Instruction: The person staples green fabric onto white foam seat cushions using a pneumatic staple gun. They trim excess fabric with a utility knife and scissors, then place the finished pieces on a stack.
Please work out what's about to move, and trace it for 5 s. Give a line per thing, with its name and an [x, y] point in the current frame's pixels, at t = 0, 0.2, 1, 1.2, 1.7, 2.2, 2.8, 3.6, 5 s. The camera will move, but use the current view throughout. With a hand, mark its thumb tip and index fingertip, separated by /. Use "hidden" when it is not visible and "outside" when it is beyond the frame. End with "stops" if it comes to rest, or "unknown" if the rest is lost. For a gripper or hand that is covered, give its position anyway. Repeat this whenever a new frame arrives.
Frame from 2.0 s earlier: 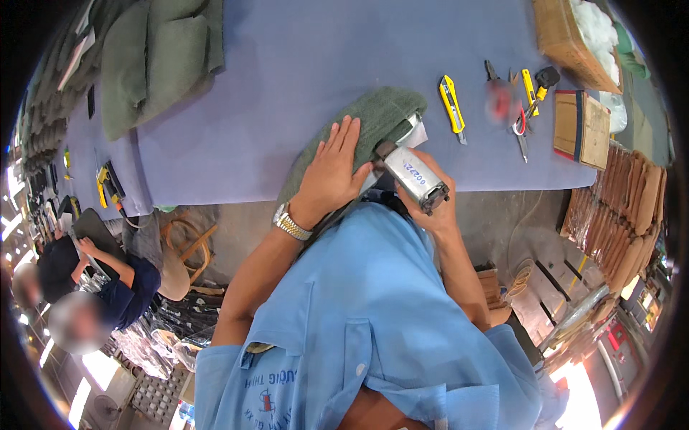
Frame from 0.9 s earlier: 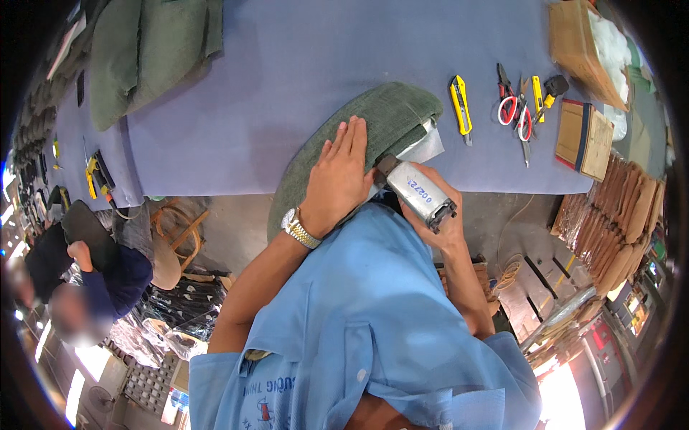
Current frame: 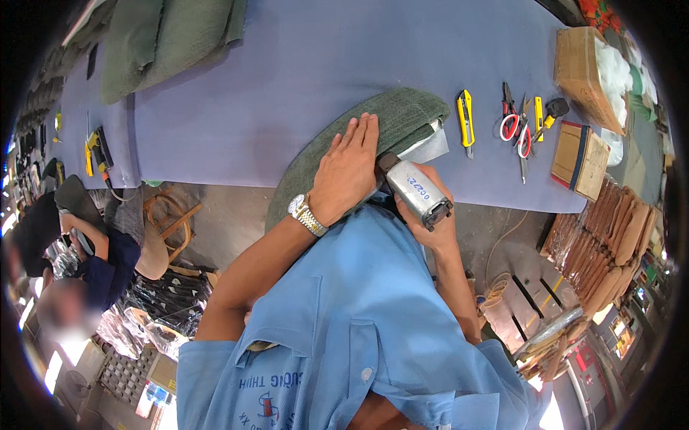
green fabric-covered seat cushion: [353, 157] [352, 163] [352, 154] [352, 155] [353, 151] [347, 163] [365, 138] [365, 117] [378, 125]
silver pneumatic staple gun: [415, 191] [413, 186] [418, 177] [414, 182] [419, 183] [436, 156] [366, 183] [401, 143] [425, 173]
left hand: [369, 163]/[376, 117] [364, 145]/[367, 109] [363, 165]/[350, 119] [364, 167]/[349, 122] [368, 171]/[356, 124] [384, 157]/[365, 117] [357, 166]/[342, 118] [345, 92]/[349, 77] [375, 155]/[361, 104]
right hand: [398, 199]/[405, 167] [398, 196]/[406, 163] [399, 189]/[404, 153] [399, 193]/[402, 156] [404, 198]/[409, 164] [421, 176]/[429, 157] [363, 201]/[372, 164] [391, 164]/[405, 124] [410, 185]/[413, 162]

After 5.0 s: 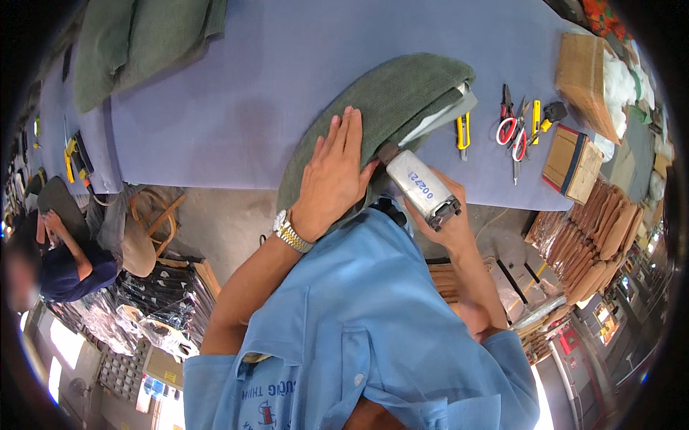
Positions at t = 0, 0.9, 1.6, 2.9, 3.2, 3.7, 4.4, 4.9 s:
silver pneumatic staple gun: [420, 185] [415, 188] [415, 188] [406, 173] [402, 185] stops
left hand: [367, 162]/[353, 109] [362, 161]/[352, 107] [362, 163]/[352, 111] [351, 166]/[328, 116] [347, 170]/[324, 118] [347, 170]/[329, 119] [350, 176]/[333, 123] [352, 171]/[342, 115]
right hand: [405, 196]/[408, 173] [399, 201]/[401, 183] [401, 207]/[405, 185] [394, 192]/[394, 171] [392, 198]/[390, 177] [391, 206]/[389, 183] [388, 209]/[388, 191] [389, 213]/[391, 182]

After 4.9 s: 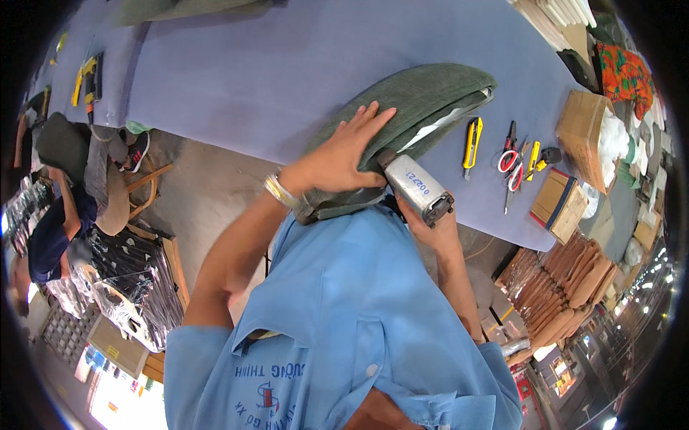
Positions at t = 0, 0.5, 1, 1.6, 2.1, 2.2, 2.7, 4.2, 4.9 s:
green fabric-covered seat cushion: [394, 129] [392, 130] [393, 128] [392, 129] [390, 131] [390, 130] [377, 127] [391, 120] [387, 120]
silver pneumatic staple gun: [416, 188] [417, 182] [405, 197] [402, 203] [395, 208] [393, 206] [392, 183] [390, 208] [377, 199]
left hand: [377, 156]/[380, 105] [371, 165]/[370, 117] [361, 174]/[362, 119] [356, 176]/[363, 120] [359, 173]/[358, 116] [358, 172]/[356, 114] [335, 154]/[339, 106] [347, 184]/[339, 129] [338, 185]/[329, 127]
right hand: [398, 207]/[406, 179] [397, 198]/[405, 175] [393, 209]/[396, 190] [390, 216]/[394, 195] [383, 225]/[387, 198] [380, 223]/[384, 198] [379, 205]/[383, 170] [378, 219]/[381, 183] [364, 210]/[369, 176]

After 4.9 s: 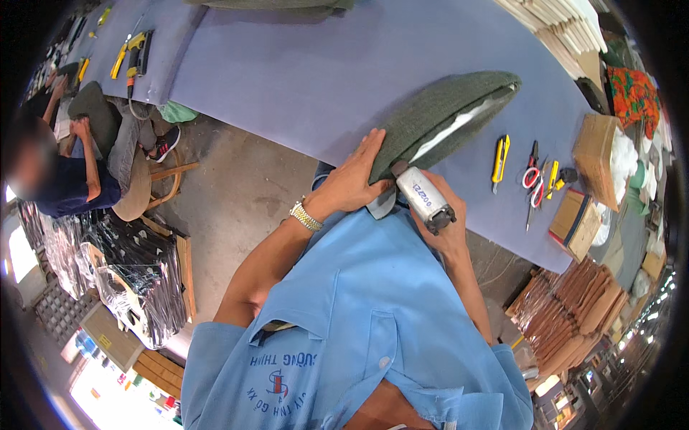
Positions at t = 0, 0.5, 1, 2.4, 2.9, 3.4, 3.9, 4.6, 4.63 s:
silver pneumatic staple gun: [423, 197] [419, 208] [417, 220] [407, 223] [402, 225] [403, 222] [398, 225] stops
left hand: [384, 185]/[379, 129] [378, 190]/[376, 139] [378, 197]/[378, 146] [365, 199]/[370, 151] [366, 200]/[372, 154] [362, 203]/[366, 154] [360, 203]/[367, 158] [362, 204]/[355, 154] [362, 206]/[355, 156]
right hand: [410, 207]/[417, 174] [405, 217]/[413, 184] [404, 227]/[413, 195] [395, 230]/[404, 195] [390, 234]/[396, 197] [388, 229]/[397, 193] [385, 234]/[392, 196] stops

